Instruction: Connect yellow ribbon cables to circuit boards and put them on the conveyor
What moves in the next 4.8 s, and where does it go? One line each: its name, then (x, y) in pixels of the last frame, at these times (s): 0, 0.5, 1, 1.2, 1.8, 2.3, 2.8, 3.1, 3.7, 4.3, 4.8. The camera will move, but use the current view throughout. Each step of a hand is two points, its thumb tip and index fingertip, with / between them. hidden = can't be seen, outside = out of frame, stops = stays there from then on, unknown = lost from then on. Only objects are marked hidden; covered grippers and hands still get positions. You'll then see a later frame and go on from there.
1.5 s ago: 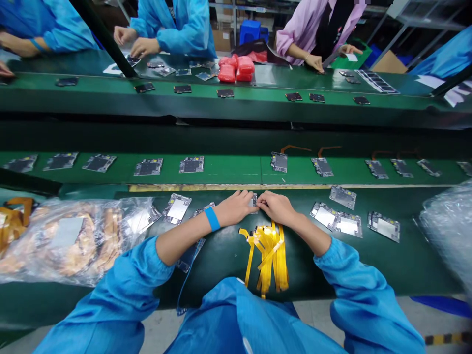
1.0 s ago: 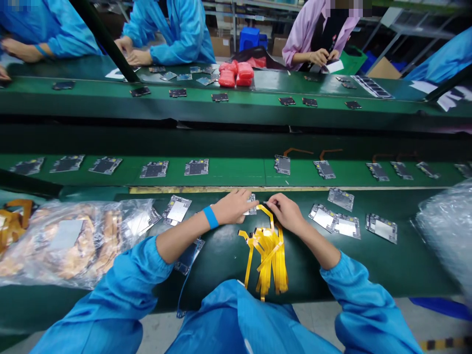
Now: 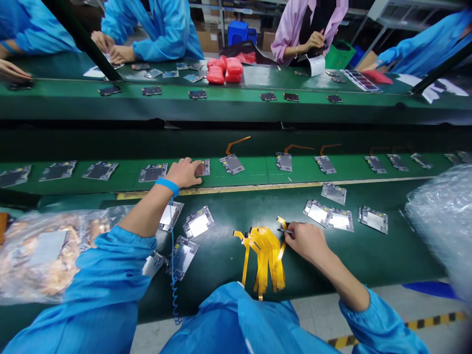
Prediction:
circuit board: (201, 168) (207, 170) (239, 198) (244, 207) (245, 207) stops
yellow ribbon cable: (282, 241) (285, 248) (285, 249) (293, 254) (307, 256) (290, 249) (288, 239) (273, 228) (267, 221) stops
small black pry tool: (288, 231) (282, 221) (290, 230) (289, 230) (287, 228) (285, 226) (288, 218) (268, 207) (264, 205) stops
left hand: (199, 178)/(200, 162) (202, 178)/(204, 160) (230, 205)/(237, 190) (235, 215)/(240, 201) (238, 215)/(247, 203) (242, 213)/(253, 212) (242, 213)/(251, 210) (241, 212)/(248, 208) (242, 212)/(245, 208) (242, 212)/(245, 210) (245, 211)/(255, 208)
right hand: (289, 233)/(290, 235) (285, 223)/(283, 220) (287, 231)/(291, 231) (294, 234)/(295, 233) (287, 229)/(283, 229) (287, 231)/(287, 231) (278, 223)/(283, 229) (261, 212)/(264, 216) (260, 207)/(259, 210) stops

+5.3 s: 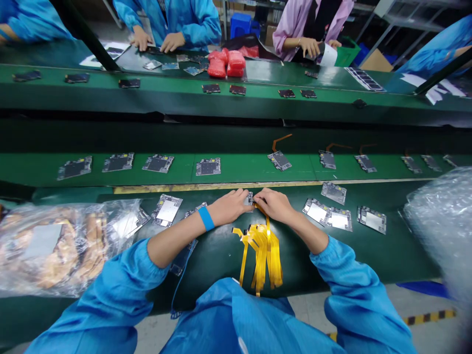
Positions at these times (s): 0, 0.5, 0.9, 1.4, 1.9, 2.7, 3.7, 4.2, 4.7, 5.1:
circuit board: (248, 201) (250, 202) (255, 176) (271, 163) stops
circuit board: (208, 167) (208, 167) (208, 167) (226, 167) (231, 172) (241, 205) stops
yellow ribbon cable: (267, 218) (269, 218) (276, 172) (283, 144) stops
yellow ribbon cable: hidden hidden hidden hidden hidden (259, 264) (263, 231) (263, 222) stops
small black pry tool: (259, 205) (272, 199) (284, 194) (254, 232) (246, 236) (248, 239) (260, 208) (256, 199) stops
left hand: (246, 209)/(254, 208) (240, 208)/(254, 203) (247, 184)/(252, 166) (222, 175)/(230, 163) (227, 180)/(235, 162) (236, 212)/(247, 200) (237, 211)/(242, 203) (237, 211)/(241, 204) (238, 210)/(242, 205) (240, 208)/(249, 206)
right hand: (256, 199)/(254, 204) (258, 201)/(258, 203) (282, 196)/(279, 198) (252, 234)/(250, 235) (246, 240)/(246, 237) (246, 243)/(246, 243) (252, 211)/(257, 217) (253, 202)/(252, 205) stops

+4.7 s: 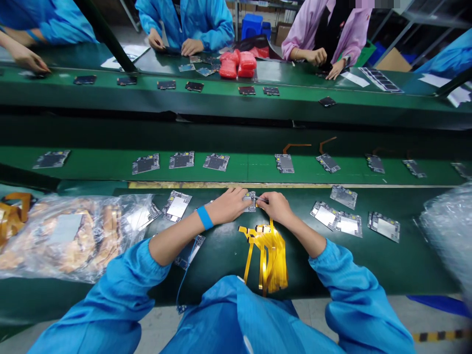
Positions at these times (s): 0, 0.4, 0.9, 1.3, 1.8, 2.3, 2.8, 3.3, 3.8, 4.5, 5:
circuit board: (249, 202) (250, 200) (250, 201) (250, 201) (262, 165) (270, 164) stops
circuit board: (216, 162) (216, 162) (216, 162) (216, 162) (216, 162) (243, 165) (253, 197) (255, 205) stops
yellow ribbon cable: (271, 221) (271, 223) (270, 223) (272, 220) (286, 144) stops
yellow ribbon cable: hidden hidden hidden hidden hidden (279, 243) (278, 242) (282, 233) (273, 222) stops
small black pry tool: (263, 201) (262, 200) (271, 201) (279, 202) (290, 203) (283, 230) (283, 228) (279, 214) (268, 203) stops
left hand: (244, 209)/(248, 205) (247, 207)/(256, 206) (247, 207)/(255, 207) (244, 208)/(257, 205) (258, 171)/(257, 149) (236, 171)/(246, 162) (244, 205)/(254, 192) (246, 213)/(256, 208) (247, 212)/(249, 207) stops
right hand: (259, 203)/(258, 205) (258, 203)/(258, 204) (258, 202)/(256, 203) (259, 203)/(259, 204) (283, 203)/(283, 205) (276, 236)/(277, 233) (276, 232)/(281, 234) (271, 216)/(273, 220) (263, 205)/(264, 210) stops

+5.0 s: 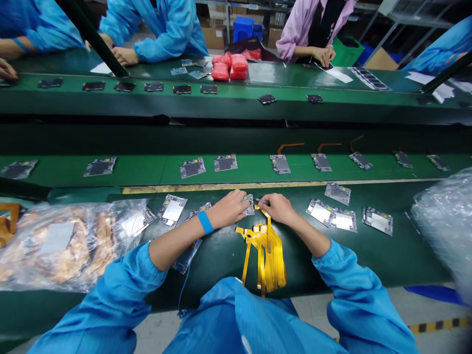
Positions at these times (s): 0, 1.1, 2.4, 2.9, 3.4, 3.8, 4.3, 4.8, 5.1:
circuit board: (247, 205) (248, 202) (277, 166) stops
circuit board: (226, 162) (226, 162) (250, 162) (240, 155) (231, 167) (235, 166) (237, 166) (241, 168) (240, 195)
circuit board: (192, 168) (192, 168) (192, 168) (192, 168) (230, 171) (234, 170) (238, 169) (242, 171) (240, 197)
yellow ribbon cable: (268, 220) (269, 222) (298, 150) stops
yellow ribbon cable: hidden hidden hidden hidden hidden (252, 265) (261, 253) (282, 258) (283, 245)
small black pry tool: (263, 203) hidden (273, 222) (269, 225) (254, 232) (250, 232) (269, 229) (288, 234) (283, 224)
left hand: (245, 214)/(245, 208) (249, 212)/(254, 211) (248, 170)/(253, 160) (236, 165)/(239, 147) (227, 178)/(231, 160) (228, 177)/(236, 158) (230, 177)/(237, 159) (233, 179)/(242, 159) (228, 202)/(243, 185)
right hand: (260, 205)/(259, 207) (257, 200)/(256, 205) (270, 222)/(270, 221) (263, 228)/(263, 227) (253, 234)/(250, 231) (247, 238)/(248, 235) (257, 234)/(262, 235) (275, 242)/(279, 240) (273, 228)/(278, 233)

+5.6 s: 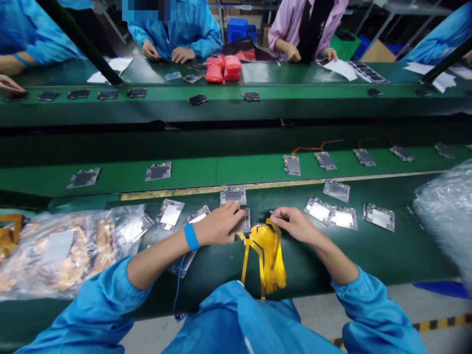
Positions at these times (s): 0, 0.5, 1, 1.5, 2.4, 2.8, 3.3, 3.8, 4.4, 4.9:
circuit board: (242, 220) (263, 204) (272, 204) (271, 206) (269, 205) (269, 204) (268, 204) (267, 206) (252, 163) (252, 163)
yellow ribbon cable: (278, 239) (286, 221) (295, 222) (294, 227) (290, 224) (289, 225) (291, 230) (289, 220) (277, 162) (277, 162)
small black pry tool: (277, 214) (283, 202) (286, 203) (281, 205) (278, 205) (277, 205) (277, 206) (284, 199) (249, 235) (235, 237)
left hand: (232, 230)/(241, 220) (257, 214)/(263, 205) (261, 213)/(273, 209) (256, 214)/(264, 211) (259, 214)/(268, 211) (261, 215)/(273, 212) (263, 215)/(272, 212) (259, 213)/(266, 206) (233, 196)/(241, 187) (231, 200)/(241, 190)
right hand: (269, 219)/(275, 224) (276, 204)/(280, 209) (281, 204)/(283, 210) (277, 209)/(278, 214) (276, 208)/(274, 210) (277, 208)/(275, 210) (273, 208)/(273, 208) (285, 198)/(284, 201) (247, 237)/(246, 236) (242, 235)/(241, 236)

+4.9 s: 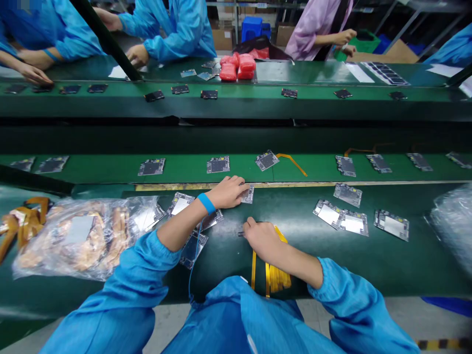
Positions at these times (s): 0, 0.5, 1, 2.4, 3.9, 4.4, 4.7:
yellow ribbon cable: (254, 262) (260, 227) (276, 219) (271, 216) (272, 217) (272, 218) (272, 204)
left hand: (239, 197)/(249, 188) (244, 205)/(248, 196) (245, 206)/(253, 202) (247, 206)/(250, 202) (251, 206)/(257, 205) (246, 206)/(254, 200) (241, 202)/(250, 193)
right hand: (249, 232)/(247, 233) (253, 219)/(254, 219) (266, 204)/(268, 208) (262, 198)/(261, 201) (261, 193)/(261, 200) (260, 199)/(260, 200) (275, 190)/(273, 194)

